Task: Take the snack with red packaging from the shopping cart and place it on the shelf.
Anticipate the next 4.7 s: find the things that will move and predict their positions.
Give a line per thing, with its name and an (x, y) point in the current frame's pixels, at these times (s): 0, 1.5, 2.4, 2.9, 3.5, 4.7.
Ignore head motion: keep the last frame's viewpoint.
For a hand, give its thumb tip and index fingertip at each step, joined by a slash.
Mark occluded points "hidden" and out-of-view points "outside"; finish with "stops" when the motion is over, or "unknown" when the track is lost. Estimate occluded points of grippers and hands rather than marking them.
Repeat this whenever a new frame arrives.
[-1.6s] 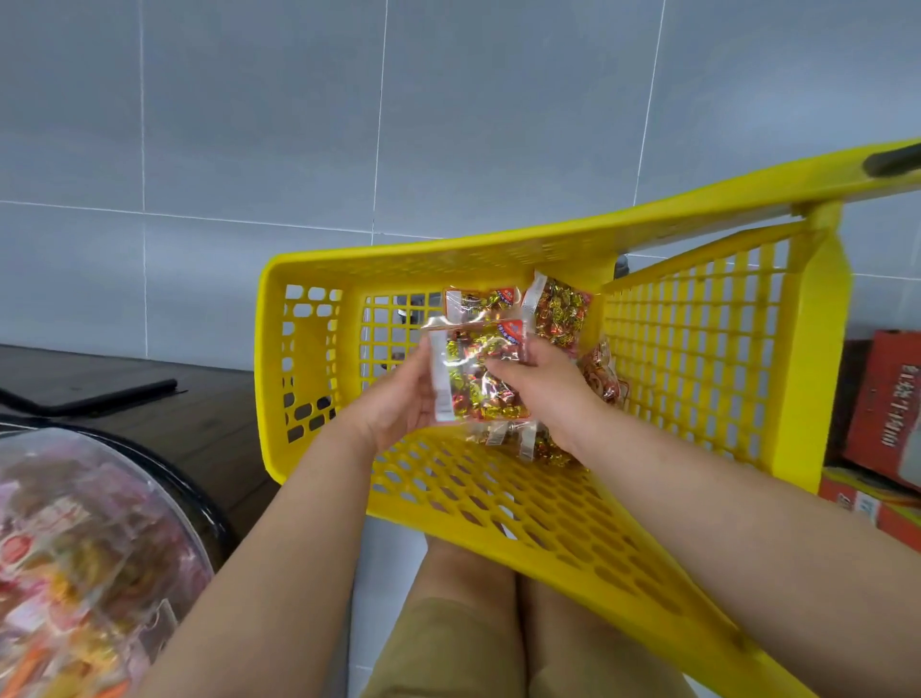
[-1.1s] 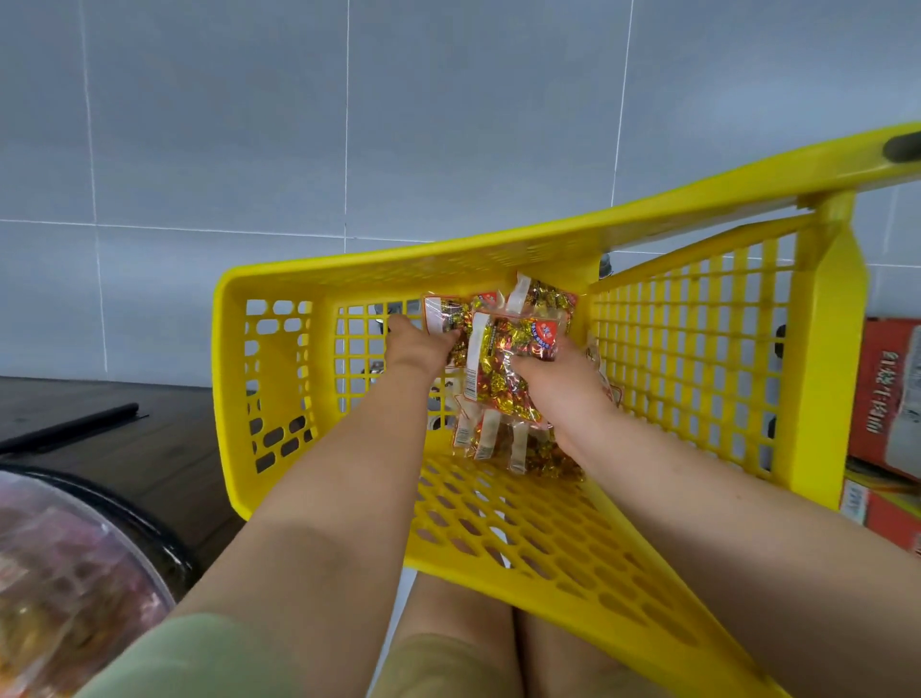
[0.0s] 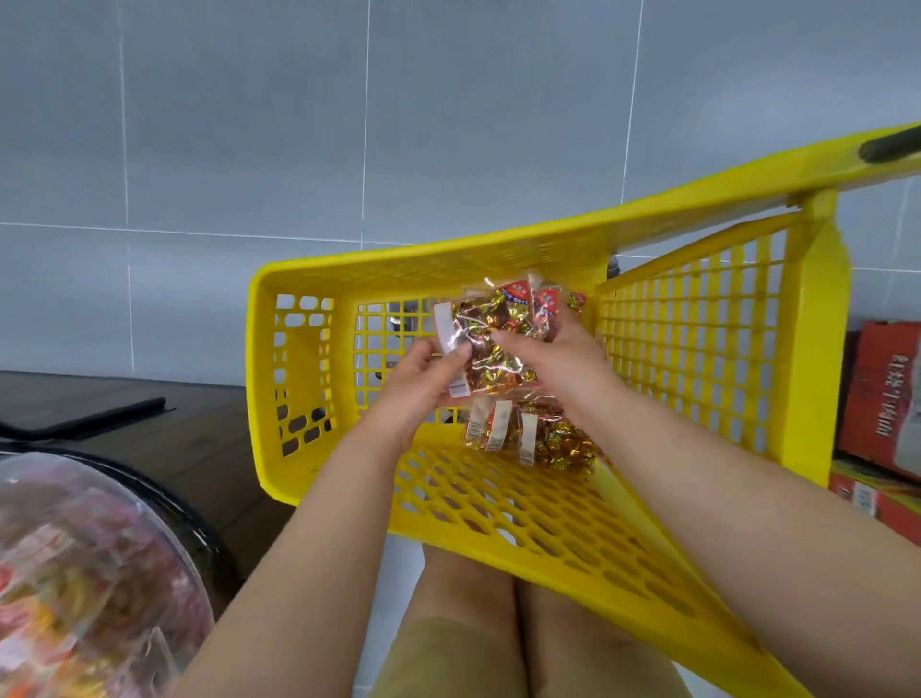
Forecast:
red snack packet: (530, 331) (524, 412) outside outside outside outside
red snack packet: (486, 343) (291, 509) outside outside outside outside
left hand: (465, 342)/(462, 347) (215, 510)/(191, 542) outside outside outside outside
right hand: (493, 326)/(545, 289) (520, 417)/(518, 405) outside outside outside outside

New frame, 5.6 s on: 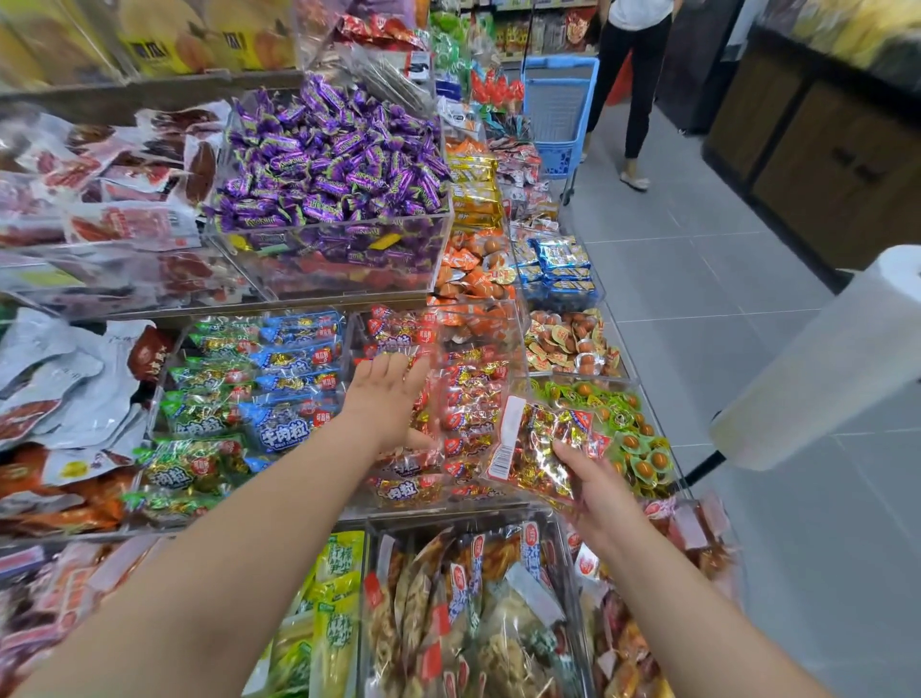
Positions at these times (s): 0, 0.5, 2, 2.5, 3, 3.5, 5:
red snack packet: (544, 450) (546, 462) (526, 450) (531, 449) (530, 441) (526, 409) (468, 343)
red snack packet: (400, 403) (409, 400) (401, 428) (402, 422) stops
left hand: (440, 441)/(421, 354) (446, 424)/(436, 358) (391, 455)/(364, 403) (445, 470)/(426, 375) (459, 439)/(434, 367) (475, 487)/(449, 378) (458, 407)/(416, 335)
right hand: (546, 445)/(556, 444) (546, 454)/(559, 452) (534, 445)/(540, 434) (531, 447)/(538, 430) (537, 419)/(558, 412) (541, 396)/(520, 362) (461, 376)/(468, 332)

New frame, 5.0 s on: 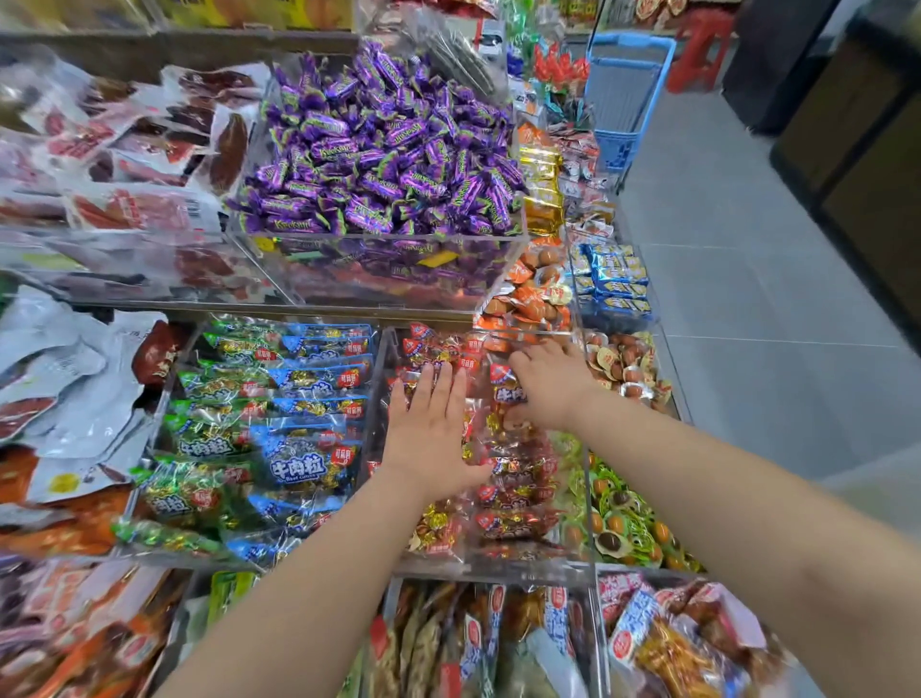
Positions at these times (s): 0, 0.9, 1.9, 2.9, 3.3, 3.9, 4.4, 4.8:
red snack packet: (518, 383) (519, 363) (514, 414) hidden hidden hidden hidden hidden
left hand: (497, 455)/(458, 364) (494, 453)/(449, 367) (573, 662)/(576, 659) outside outside outside outside outside
right hand: (502, 415)/(515, 363) (522, 371)/(510, 316) (608, 671)/(598, 651) outside outside outside outside outside

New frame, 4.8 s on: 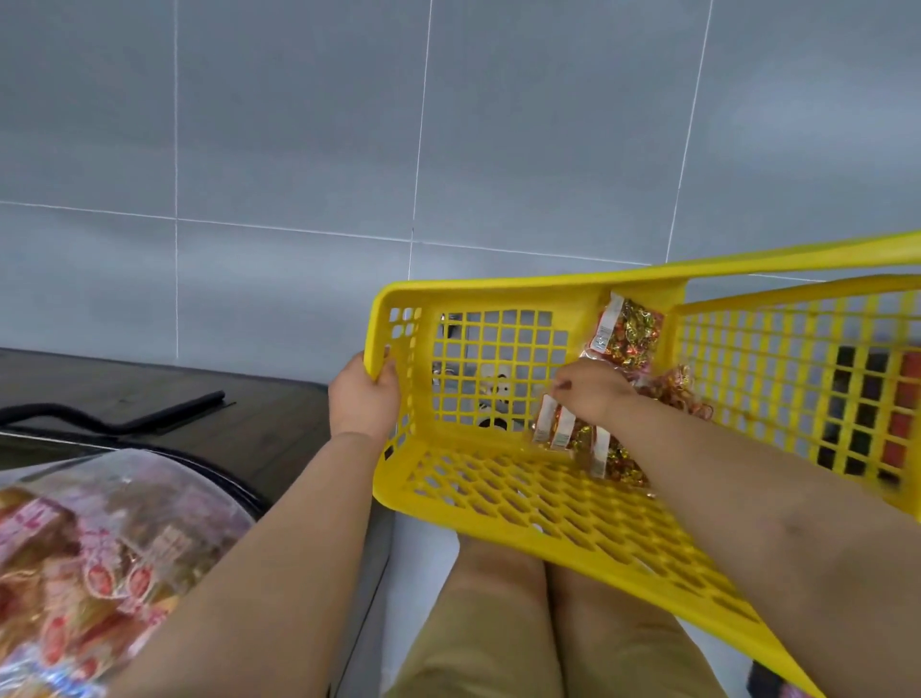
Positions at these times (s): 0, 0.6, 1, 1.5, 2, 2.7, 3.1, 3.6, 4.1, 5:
red snack packet: (587, 429) (505, 353) (456, 374) (443, 380) (483, 364) (469, 383) (452, 408) (418, 633) outside outside
red snack packet: (554, 422) (554, 422) (554, 422) (514, 400) (500, 389) (479, 395) (462, 425) (443, 662) outside outside
red snack packet: (627, 331) (627, 331) (627, 331) (627, 331) (627, 331) (606, 329) (550, 410) (578, 570) outside outside
left hand: (383, 354)/(389, 361) (460, 363)/(410, 316) (457, 362)/(446, 345) (437, 376)/(428, 355) (489, 360)/(469, 351) (477, 376)/(458, 368) (459, 413)/(442, 396) (424, 649)/(392, 616) outside outside
right hand: (556, 380)/(559, 393) (542, 322)/(541, 322) (527, 364)/(524, 335) (528, 397)/(533, 378) (502, 376)/(511, 370) (588, 325)/(654, 302) (547, 403)/(567, 379) (580, 579)/(577, 496) outside outside

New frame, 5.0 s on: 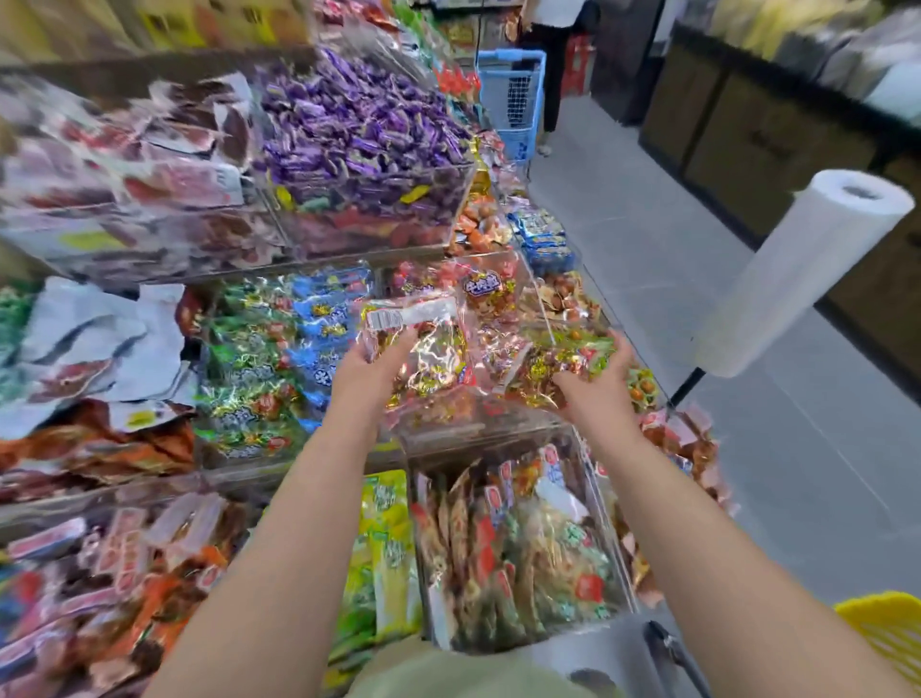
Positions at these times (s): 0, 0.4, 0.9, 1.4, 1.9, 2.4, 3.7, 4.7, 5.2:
red snack packet: (417, 345) (417, 336) (464, 343) (447, 350) (446, 351) (451, 353) (436, 341) (399, 319) (366, 315)
red snack packet: (424, 357) (413, 332) (459, 312) (452, 296) (456, 281) (456, 284) (504, 220) (469, 222) (462, 206)
red snack packet: (561, 366) (507, 377) (487, 275) (493, 280) (490, 288) (486, 290) (486, 290) hidden hidden
left hand: (409, 327)/(360, 344) (406, 311)/(362, 329) (450, 312)/(416, 327) (437, 320)/(400, 340) (435, 322)/(410, 341) (442, 325)/(403, 343) (432, 321)/(426, 320) (394, 301)/(389, 303) (360, 296)/(354, 300)
right hand: (563, 374)/(607, 326) (527, 373)/(521, 353) (521, 301)/(515, 281) (502, 285)/(477, 267) (491, 301)/(473, 264) (494, 303)/(491, 307) (533, 236)/(542, 263) (502, 312)/(507, 268) (448, 351)/(466, 347)

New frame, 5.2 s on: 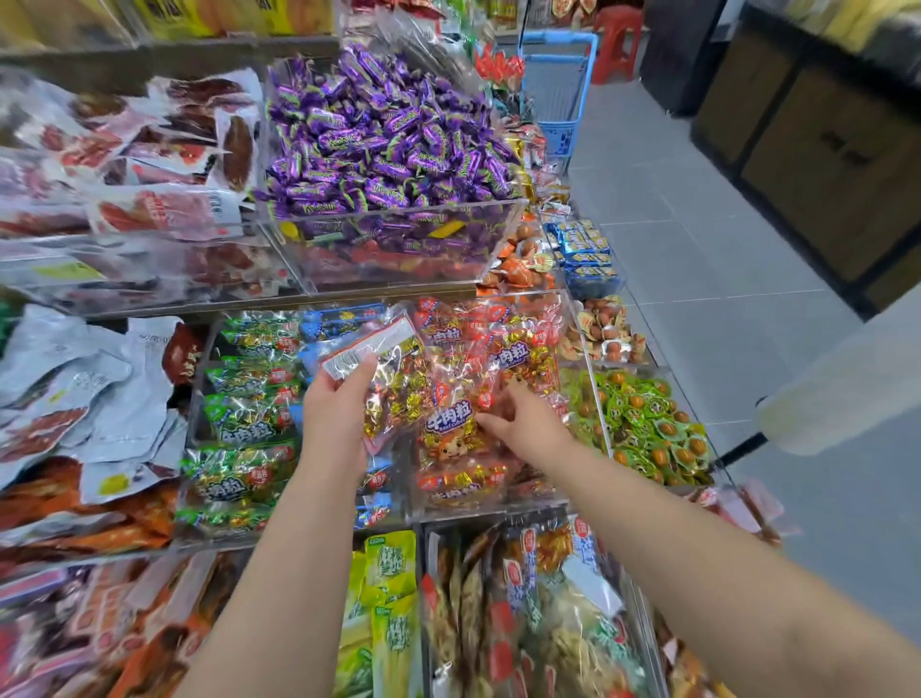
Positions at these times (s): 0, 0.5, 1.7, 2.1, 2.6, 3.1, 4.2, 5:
red snack packet: (380, 377) (400, 390) (362, 368) (368, 365) (481, 387) (538, 382) (544, 366) (536, 373)
left hand: (373, 354)/(366, 358) (393, 367)/(381, 373) (354, 346)/(353, 343) (362, 344)/(360, 341) (478, 361)/(471, 359) (488, 500)/(489, 393) (508, 478)/(477, 373) (504, 464)/(474, 353)
right hand: (473, 414)/(494, 407) (499, 458)/(497, 467) (443, 450)/(487, 379) (443, 495)/(444, 420) (511, 378)/(537, 330) (554, 375)/(544, 357) (579, 368)/(554, 333) (512, 409)/(525, 328)

